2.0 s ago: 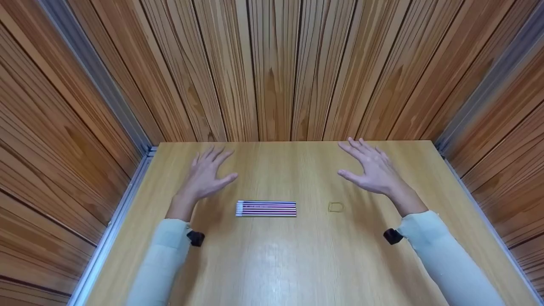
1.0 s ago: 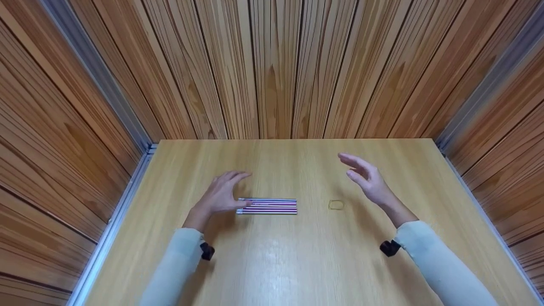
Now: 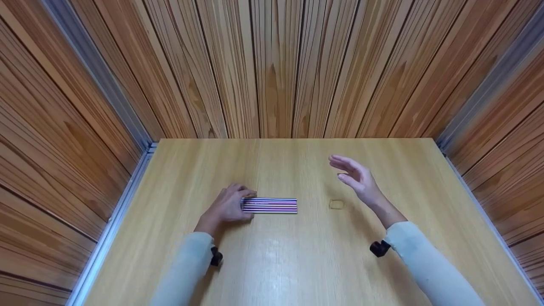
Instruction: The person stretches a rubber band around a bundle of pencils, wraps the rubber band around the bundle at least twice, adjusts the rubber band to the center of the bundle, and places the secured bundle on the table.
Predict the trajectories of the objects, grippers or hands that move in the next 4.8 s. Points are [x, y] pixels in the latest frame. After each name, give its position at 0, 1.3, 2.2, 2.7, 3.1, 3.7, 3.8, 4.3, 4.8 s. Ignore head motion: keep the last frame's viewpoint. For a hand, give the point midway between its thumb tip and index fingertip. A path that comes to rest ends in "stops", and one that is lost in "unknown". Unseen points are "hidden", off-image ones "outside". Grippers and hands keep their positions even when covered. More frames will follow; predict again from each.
bundle of striped pencils: [268, 206] [267, 204] [266, 202] [266, 203] [267, 202] [267, 198] [266, 196] [265, 184] [269, 178]
left hand: [259, 206] [259, 211] [258, 211] [259, 211] [261, 204] [262, 200] [262, 199] [260, 190] [263, 186]
right hand: [341, 167] [331, 164] [324, 168] [324, 170] [323, 170] [326, 166] [325, 168] [322, 175] [319, 177]

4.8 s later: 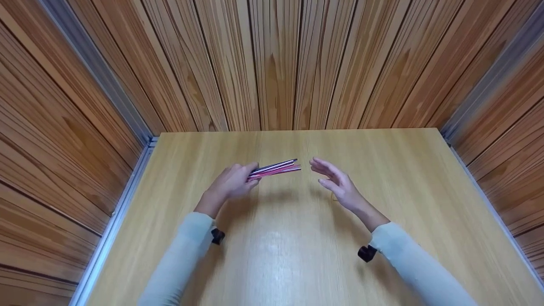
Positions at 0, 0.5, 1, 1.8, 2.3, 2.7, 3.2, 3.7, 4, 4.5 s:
right hand: [321, 169] [314, 174] [308, 177] [309, 174] [306, 176] stops

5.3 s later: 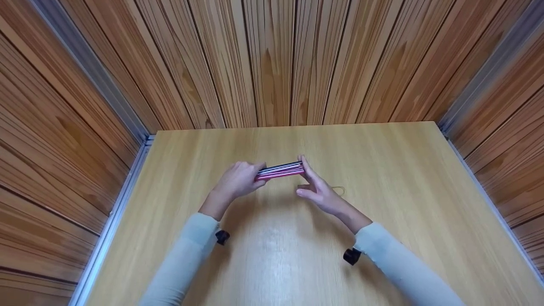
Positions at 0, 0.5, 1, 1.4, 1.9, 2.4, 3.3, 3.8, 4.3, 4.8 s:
bundle of striped pencils: [273, 172] [273, 170] [270, 171] [270, 170] [267, 167] [266, 169] [264, 170] stops
yellow rubber band: [337, 190] [337, 190] [337, 190] [337, 190] [337, 190] [337, 190] [335, 190] [342, 171] [335, 169] [329, 177]
left hand: [271, 178] [271, 177] [270, 177] [270, 176] [264, 175] [264, 177] stops
right hand: [303, 173] [303, 172] [302, 171] [306, 170] [328, 170] [339, 192] [344, 195] [347, 169] [344, 165] [334, 179]

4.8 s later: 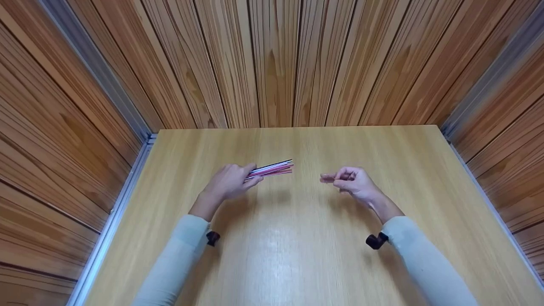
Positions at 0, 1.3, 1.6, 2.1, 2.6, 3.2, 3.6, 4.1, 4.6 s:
bundle of striped pencils: [264, 171] [285, 177] [286, 180] [277, 187] [267, 163] [268, 152] [270, 151] [281, 160] [285, 171]
yellow rubber band: [332, 178] [311, 174] [307, 173] [304, 169] [291, 177] [303, 164] [309, 156] [317, 156] [302, 168]
left hand: [262, 178] [284, 183] [284, 186] [279, 193] [270, 169] [274, 162] [277, 160] [280, 166] [282, 175]
right hand: [337, 181] [304, 178] [302, 178] [300, 176] [293, 195] [312, 170] [333, 148] [327, 146] [297, 170]

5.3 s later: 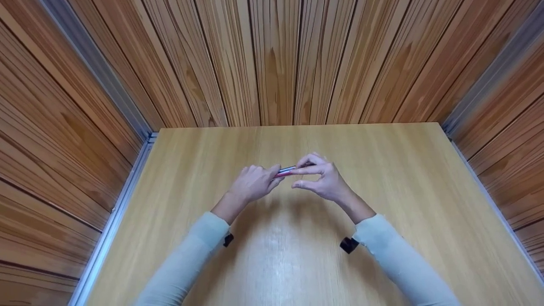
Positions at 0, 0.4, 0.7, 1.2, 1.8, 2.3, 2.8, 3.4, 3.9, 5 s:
bundle of striped pencils: [285, 172] [278, 158] [281, 152] [284, 149] [285, 157] [283, 163] [284, 165] [292, 161] [294, 163] [290, 165]
yellow rubber band: [302, 175] [296, 169] [299, 158] [302, 142] [308, 152] [303, 160] [303, 163] [311, 161] stops
left hand: [284, 177] [279, 166] [286, 162] [288, 158] [281, 161] [280, 165] [281, 168] [276, 164] [281, 165] [282, 165]
right hand: [295, 180] [289, 197] [302, 173] [321, 147] [310, 147] [304, 161] [307, 163] [317, 161] [315, 161] [312, 166]

